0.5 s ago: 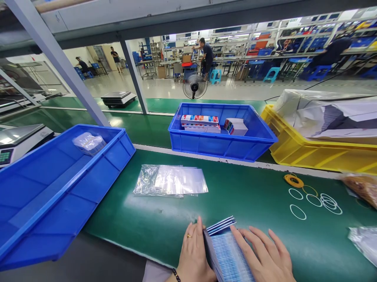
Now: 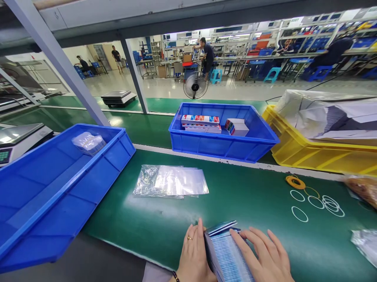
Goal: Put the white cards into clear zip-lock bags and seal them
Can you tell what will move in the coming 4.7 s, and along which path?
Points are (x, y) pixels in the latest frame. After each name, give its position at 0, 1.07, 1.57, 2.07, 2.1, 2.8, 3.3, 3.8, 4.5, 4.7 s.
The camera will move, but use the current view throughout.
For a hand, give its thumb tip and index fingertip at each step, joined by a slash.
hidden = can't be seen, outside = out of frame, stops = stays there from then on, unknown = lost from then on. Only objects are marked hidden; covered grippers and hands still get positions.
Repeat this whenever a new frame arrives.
stack of white cards: (229, 254) (234, 246) (217, 236) (199, 227) (202, 229) (234, 175) (241, 176) stops
left hand: (212, 259)/(199, 221) (215, 263)/(211, 231) unknown
right hand: outside/(230, 233) (232, 251)/(227, 219) unknown

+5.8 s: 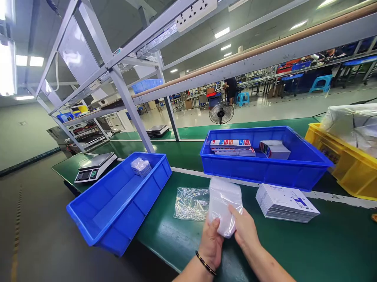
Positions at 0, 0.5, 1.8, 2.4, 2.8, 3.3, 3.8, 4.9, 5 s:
stack of clear zip-lock bags: (225, 205) (214, 201) (211, 204) stops
clear zip-lock bag: hidden hidden hidden (254, 255) (252, 253) (244, 251) (249, 256) (281, 265) (281, 268)
left hand: (215, 214)/(219, 206) (204, 193)/(203, 193) (207, 206)/(204, 203) (265, 241)/(264, 252) (273, 234)/(270, 245) (270, 242)/(271, 253) (264, 241)/(267, 251) (282, 269)/(281, 260) (280, 270)/(277, 262)
right hand: (227, 202)/(228, 200) (234, 197)/(233, 195) (269, 245)/(263, 246) (272, 243)/(257, 234) (270, 242)/(265, 241) (272, 240)/(275, 258) (272, 239)/(273, 252) (290, 261)/(303, 279) (292, 265)/outside

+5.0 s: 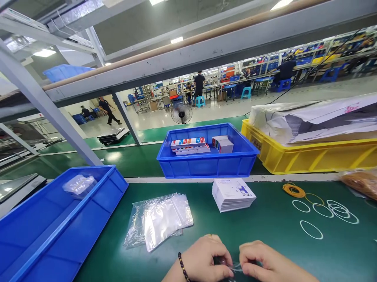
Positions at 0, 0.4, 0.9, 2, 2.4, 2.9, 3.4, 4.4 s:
clear zip-lock bag: (234, 271) (237, 263) (233, 267) (231, 264) (227, 262) (223, 262) (230, 273) (230, 273)
white printed card: hidden (232, 188) (252, 183) (234, 277) (231, 272) (228, 268) (233, 275) (233, 275)
left hand: (234, 273)/(231, 263) (227, 258)/(227, 257) (227, 254)/(230, 257) (223, 233)/(217, 240) (222, 235)/(219, 239) (226, 241)/(225, 237) (168, 220)/(166, 221) (222, 230)/(221, 240)
right hand: (242, 265)/(254, 279) (239, 198)/(236, 190) (260, 181)/(257, 177) (236, 245)/(228, 234) (227, 236)/(237, 243) (223, 239)/(232, 250) (232, 227)/(231, 230) (221, 237)/(220, 242)

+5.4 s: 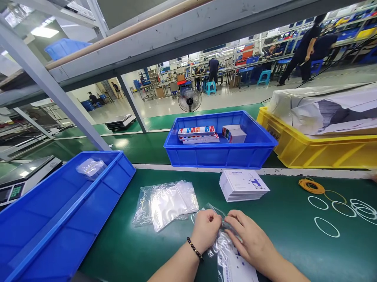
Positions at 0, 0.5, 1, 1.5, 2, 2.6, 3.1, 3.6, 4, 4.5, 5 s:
clear zip-lock bag: (220, 237) (239, 250) (239, 250) (233, 249) (234, 258) (239, 253) (238, 252) (239, 256) (237, 260) (239, 255) (240, 252)
white printed card: hidden hidden (257, 180) (254, 182) (259, 179) (246, 179) (254, 178) (249, 202) (242, 255) (241, 263) (241, 263)
left hand: (218, 214)/(217, 226) (225, 236)/(223, 236) (230, 236)/(230, 239) (224, 228)/(220, 232) (239, 239)/(233, 244) (237, 232)/(230, 237) (233, 237)/(233, 241) (238, 244)/(239, 251) (241, 241)/(240, 244) (234, 224)/(227, 228) (233, 228)/(226, 229)
right hand: (229, 227)/(225, 223) (247, 240)/(253, 244) (270, 188)/(266, 180) (261, 185)/(266, 180) (268, 175)/(270, 174) (252, 179)/(258, 180) (265, 177)/(273, 180) (268, 200)/(261, 190) (245, 229)/(241, 233) (243, 234)/(232, 221) (236, 228)/(245, 237)

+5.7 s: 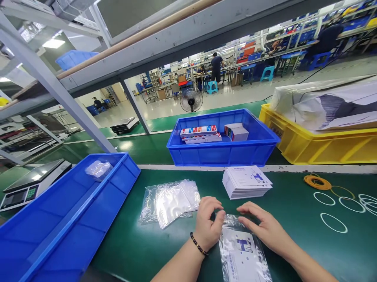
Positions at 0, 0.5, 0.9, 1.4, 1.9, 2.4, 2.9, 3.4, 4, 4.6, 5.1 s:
clear zip-lock bag: hidden hidden hidden hidden (218, 219) (219, 230) (216, 227) (225, 237) (232, 237) (234, 241) (243, 243)
clear zip-lock bag: hidden hidden hidden hidden (191, 216) (189, 220) (194, 228) (194, 219) (187, 220) stops
left hand: (224, 211)/(226, 213) (182, 202)/(179, 205) (180, 204)/(178, 204) (180, 199)/(176, 201) (220, 224)/(221, 221) (211, 199)/(213, 210) (200, 203)/(196, 205) (189, 192)/(192, 189) (233, 219)/(231, 230) (228, 219)/(227, 230) (236, 236)/(234, 236)
right hand: (237, 216)/(237, 216) (246, 211)/(242, 210) (238, 217)/(234, 221) (238, 217)/(234, 221) (231, 222)/(223, 213) (232, 219)/(236, 227) (232, 222)/(241, 235) (238, 227)/(232, 232) (233, 233)/(230, 231) (232, 228)/(229, 214) (251, 244)/(264, 255)

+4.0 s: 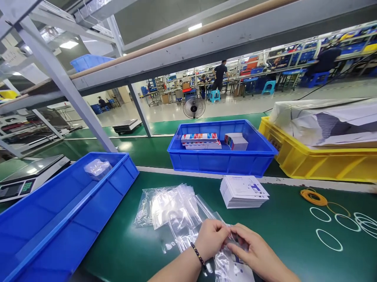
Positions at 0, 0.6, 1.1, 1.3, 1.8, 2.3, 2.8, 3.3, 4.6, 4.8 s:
clear zip-lock bag: (227, 247) (229, 251) (238, 253) (236, 253) (238, 260) (236, 273) (238, 265) (237, 263) (238, 262) (246, 262)
white printed card: hidden hidden hidden hidden (257, 184) (243, 238) (237, 275) (236, 273) (236, 267) (244, 266)
left hand: (229, 228)/(227, 239) (223, 228)/(222, 239) (231, 246)/(229, 246) (227, 244)/(225, 247) (232, 248)/(227, 250) (232, 241)/(229, 246) (234, 238)/(228, 232) (230, 237)/(226, 238) (211, 211)/(212, 217) (209, 209)/(210, 217)
right hand: (229, 242)/(225, 240) (227, 237)/(226, 223) (246, 255)/(258, 268) (254, 222)/(259, 229) (268, 183)/(274, 188) (250, 218)/(247, 218) (239, 239)/(235, 236) (233, 233)/(243, 242) (238, 236)/(240, 245) (247, 235)/(252, 244)

